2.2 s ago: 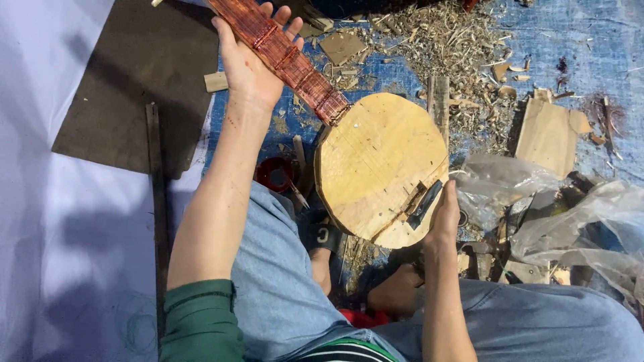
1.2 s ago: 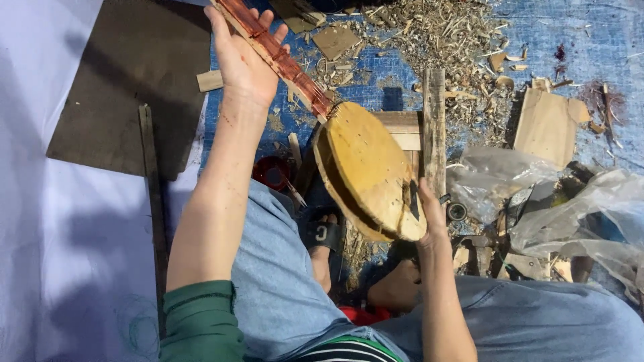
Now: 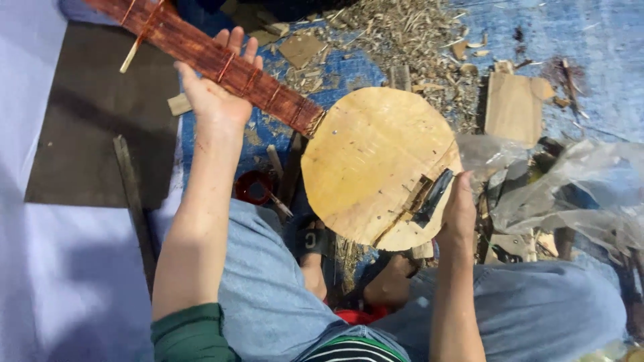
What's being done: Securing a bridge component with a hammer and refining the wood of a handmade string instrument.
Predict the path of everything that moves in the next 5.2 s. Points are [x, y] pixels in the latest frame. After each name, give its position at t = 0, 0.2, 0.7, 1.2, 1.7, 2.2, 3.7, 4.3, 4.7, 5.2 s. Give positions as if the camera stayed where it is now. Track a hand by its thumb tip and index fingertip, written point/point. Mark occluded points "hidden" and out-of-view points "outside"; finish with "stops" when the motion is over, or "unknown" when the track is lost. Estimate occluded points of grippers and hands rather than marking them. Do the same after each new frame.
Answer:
handmade wooden string instrument with round body and red neck: [332, 133] [335, 125] [315, 92] [340, 82] [362, 105] [387, 119] [372, 133] [341, 125] [341, 105] [307, 116]
left hand: [176, 65]/[224, 35] [174, 58]/[215, 30] [126, 54]/[156, 16] [125, 28]/outside [170, 10]/outside outside [205, 16]/outside [147, 34]/[171, 8] [104, 49]/[118, 27] [116, 71]/[135, 59]
right hand: [469, 173]/[462, 162] [485, 152]/[468, 155] [455, 118]/[458, 105] [468, 64]/[443, 74] [453, 97]/[428, 108] [459, 123]/[433, 130] [464, 134]/[433, 141] [453, 118]/[424, 134] [488, 93]/[466, 82] [456, 82]/[424, 109]

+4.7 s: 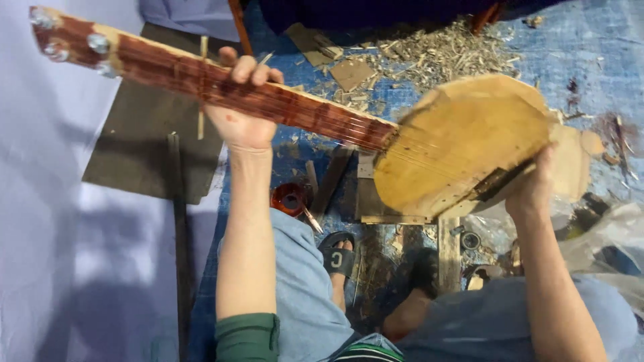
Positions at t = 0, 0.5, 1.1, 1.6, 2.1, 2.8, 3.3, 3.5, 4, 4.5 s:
handmade wooden string instrument with round body and red neck: [404, 142] [364, 143] [362, 137] [375, 135] [378, 135] [373, 136] [374, 140] [374, 143] stops
left hand: [209, 70]/[227, 55] [201, 81]/[218, 72] [203, 87]/[216, 79] [197, 74]/[209, 57] [200, 72]/[212, 57] [195, 74]/[206, 64] [199, 77]/[213, 70] [195, 77]/[212, 70] [197, 76]/[212, 68] [201, 76]/[212, 69]
right hand: [551, 149]/[526, 131] [519, 133]/[477, 150] [529, 134]/[479, 144] [527, 133]/[518, 141] [496, 143]/[495, 150] [481, 172]/[480, 158] [474, 183]/[472, 162] [465, 187]/[469, 166] [468, 191]/[473, 158] [470, 201]/[468, 162]

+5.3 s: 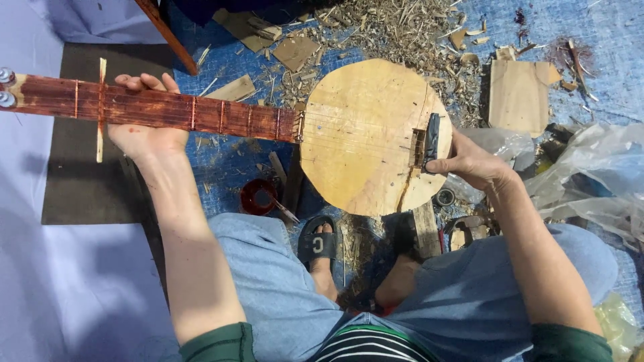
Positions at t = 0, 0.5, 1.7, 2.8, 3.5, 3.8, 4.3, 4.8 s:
handmade wooden string instrument with round body and red neck: [316, 129] [312, 131] [316, 132] [325, 131] [320, 127] [319, 125] [326, 129] [359, 130]
left hand: [114, 93]/[120, 85] [106, 95]/[115, 89] [109, 98]/[120, 91] [113, 96]/[120, 89] [106, 97]/[111, 92] [102, 96]/[107, 93] [96, 102]/[102, 97] [88, 119]/[99, 89]
right hand: [427, 168]/[422, 121] [433, 171]/[421, 122] [433, 140]/[430, 118] [454, 113]/[447, 123] [461, 121]/[456, 110] [466, 119]/[454, 114] [461, 140]/[455, 114] [484, 125]/[483, 117]

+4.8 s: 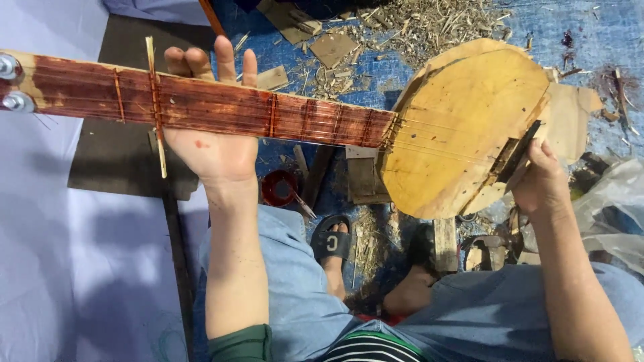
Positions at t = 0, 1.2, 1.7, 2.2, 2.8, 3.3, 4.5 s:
handmade wooden string instrument with round body and red neck: [404, 132] [397, 150] [352, 192] [349, 202] [345, 204] [359, 160] [378, 150]
left hand: [155, 87]/[172, 59] [170, 95]/[192, 56] [150, 124]/[203, 96] [145, 122]/[200, 103] [144, 121]/[197, 102] [135, 78]/[182, 52] [280, 132]/[293, 128]
right hand: [526, 143]/[525, 134] [504, 161]/[489, 169] [457, 210]/[447, 212] [434, 230]/[443, 205] [431, 253]/[433, 204] [488, 175]/[456, 166] [483, 149]/[472, 157]

